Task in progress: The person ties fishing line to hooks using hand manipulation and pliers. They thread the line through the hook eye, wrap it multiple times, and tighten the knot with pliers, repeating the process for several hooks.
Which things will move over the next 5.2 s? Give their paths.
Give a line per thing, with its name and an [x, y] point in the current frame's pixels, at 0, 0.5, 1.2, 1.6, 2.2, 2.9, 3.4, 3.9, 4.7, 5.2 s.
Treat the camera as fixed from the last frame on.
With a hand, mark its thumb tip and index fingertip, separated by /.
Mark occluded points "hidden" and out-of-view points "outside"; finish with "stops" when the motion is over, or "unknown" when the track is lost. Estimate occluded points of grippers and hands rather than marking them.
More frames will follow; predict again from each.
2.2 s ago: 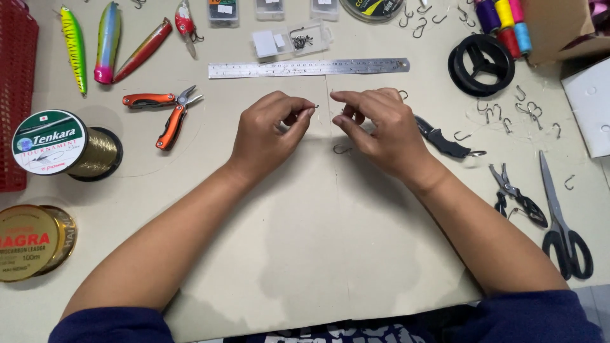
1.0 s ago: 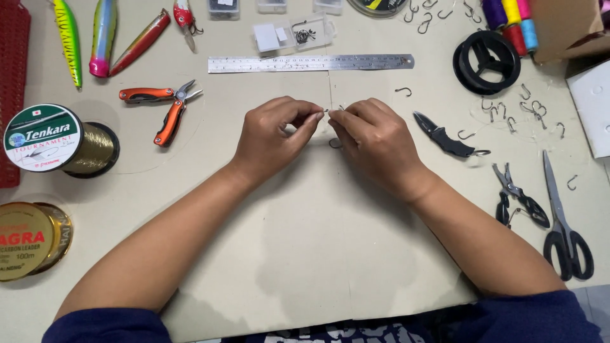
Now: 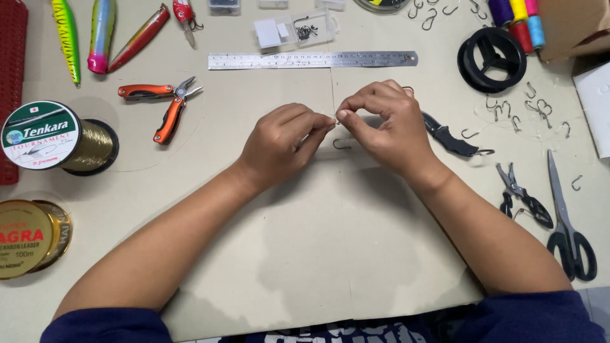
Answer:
small fishing hook: [335, 122] [331, 119] [319, 102] [323, 108] [327, 110] [335, 121] [319, 104] [326, 111] [337, 122] [340, 123]
thin clear fishing line: [338, 120] [333, 120] [324, 110] [325, 112] [332, 112] [338, 118] [332, 114] [328, 115] [341, 117] [343, 127]
left hand: [326, 124]/[328, 124] [321, 120]/[328, 119] [311, 104]/[317, 101] [316, 111]/[320, 109] [315, 112]/[320, 111] [328, 121]/[331, 124] [311, 106]/[316, 106] [316, 112]/[320, 113] [330, 122]/[324, 126] [331, 120]/[332, 126]
right hand: [341, 111]/[340, 112] [334, 127]/[331, 126] [326, 117]/[327, 115] [324, 117]/[326, 115] [333, 116]/[335, 123] [341, 118]/[340, 120] [338, 114]/[338, 111] [326, 122]/[326, 124] [343, 106]/[344, 111] [340, 124]/[336, 126]

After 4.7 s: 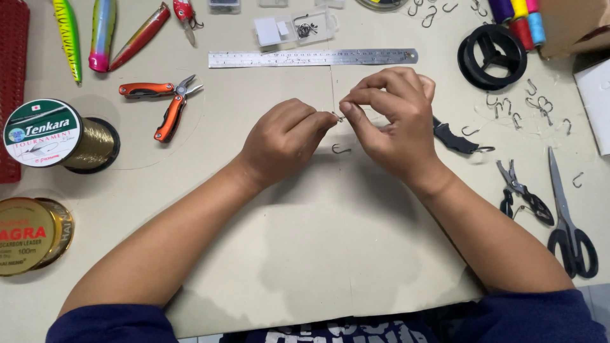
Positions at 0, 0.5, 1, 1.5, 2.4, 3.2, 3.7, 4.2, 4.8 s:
small fishing hook: [337, 118] [340, 119] [319, 96] [327, 106] [339, 121] [322, 98] [329, 105] [338, 116] [340, 119]
thin clear fishing line: [341, 113] [343, 123] [327, 110] [328, 112] [341, 117] [326, 104] [330, 115] [341, 111] [346, 126]
left hand: [330, 118]/[324, 122] [331, 116]/[332, 122] [311, 100]/[314, 98] [317, 108]/[321, 108] [327, 114]/[329, 122] [314, 102]/[317, 99] [319, 108]/[321, 107] [328, 114]/[326, 116] [328, 114]/[332, 121]
right hand: [343, 102]/[344, 107] [340, 120]/[337, 122] [328, 117]/[325, 106] [327, 119]/[328, 123] [342, 112]/[342, 112] [327, 115]/[325, 100] [336, 116]/[334, 122] [342, 103]/[343, 107] [344, 109]/[341, 113]

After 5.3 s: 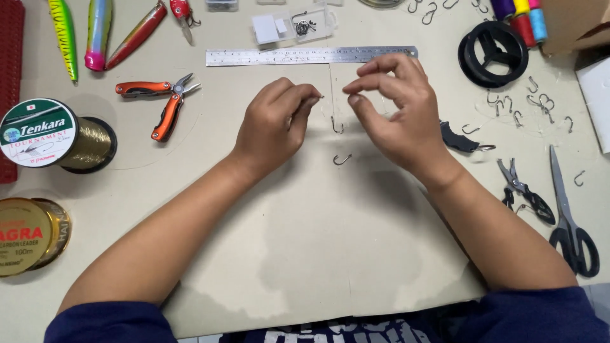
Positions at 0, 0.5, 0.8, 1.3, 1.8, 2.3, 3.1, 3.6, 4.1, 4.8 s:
small fishing hook: [319, 96] [325, 103] [329, 109] [335, 117] [338, 122] [317, 96] [328, 105] [321, 101] [324, 110] [331, 120]
thin clear fishing line: [333, 107] [326, 109] [332, 110] [341, 122] [350, 134] [323, 112] [329, 111] [328, 107] [327, 109] [337, 123]
left hand: [312, 98]/[316, 98] [316, 104]/[319, 104] [321, 109]/[322, 110] [324, 113]/[327, 119] [325, 115]/[330, 122] [309, 98]/[313, 100] [316, 107]/[319, 105] [315, 106]/[318, 107] [322, 112]/[324, 115] [332, 122]/[335, 109]
right hand: [351, 97]/[344, 93] [326, 111]/[326, 113] [337, 101]/[337, 111] [342, 106]/[339, 109] [339, 114]/[332, 118] [324, 113]/[324, 109] [335, 103]/[334, 117] [326, 109]/[332, 96] [329, 102]/[333, 109] [344, 115]/[345, 124]

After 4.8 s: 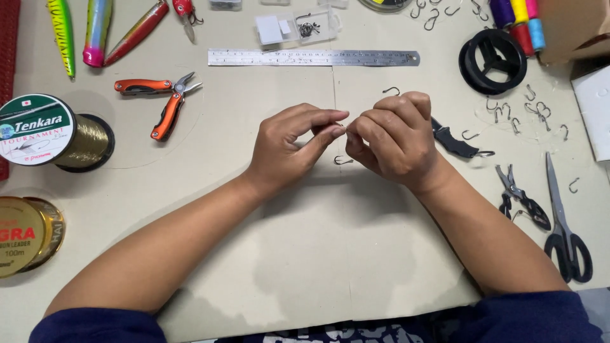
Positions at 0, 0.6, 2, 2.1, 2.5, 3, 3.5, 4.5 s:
thin clear fishing line: [346, 128] [346, 125] [340, 128] [340, 128] [341, 129] [344, 127] [347, 126] [358, 133]
left hand: [341, 126]/[344, 114] [341, 126]/[341, 123] [332, 131]/[336, 135] [332, 132]/[336, 134] [332, 133]/[336, 133] [330, 126]/[333, 124] [338, 122]/[337, 117] [323, 106]/[336, 87]
right hand: [353, 119]/[353, 128] [353, 115]/[355, 123] [347, 116]/[352, 124] [348, 115]/[352, 126] [351, 119]/[353, 128] [353, 118]/[357, 124] [353, 117]/[358, 124] [368, 110]/[365, 118]

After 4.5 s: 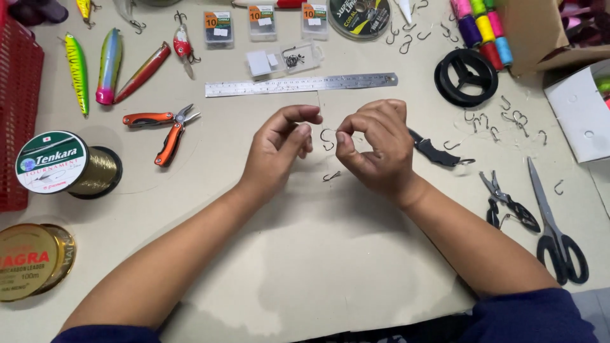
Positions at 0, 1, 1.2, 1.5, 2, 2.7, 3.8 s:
small fishing hook: [327, 135] [332, 134] [330, 129] [331, 131] [327, 137] [366, 95] [323, 136]
thin clear fishing line: [335, 148] [338, 143] [334, 139] [339, 142] [333, 150] [352, 114] [322, 122]
small fishing hook: hidden hidden hidden hidden [309, 127] [329, 89] [326, 89]
left hand: [305, 126]/[316, 109] [342, 148]/[349, 143] [339, 146]/[344, 145] [343, 148]/[344, 154] [337, 156]/[329, 163] [329, 143]/[338, 127] [318, 132]/[321, 137]
right hand: [341, 127]/[340, 135] [343, 130]/[338, 135] [340, 127]/[335, 129] [342, 128]/[338, 129] [338, 137]/[333, 139] [375, 97]/[371, 97] [331, 139]/[328, 134]

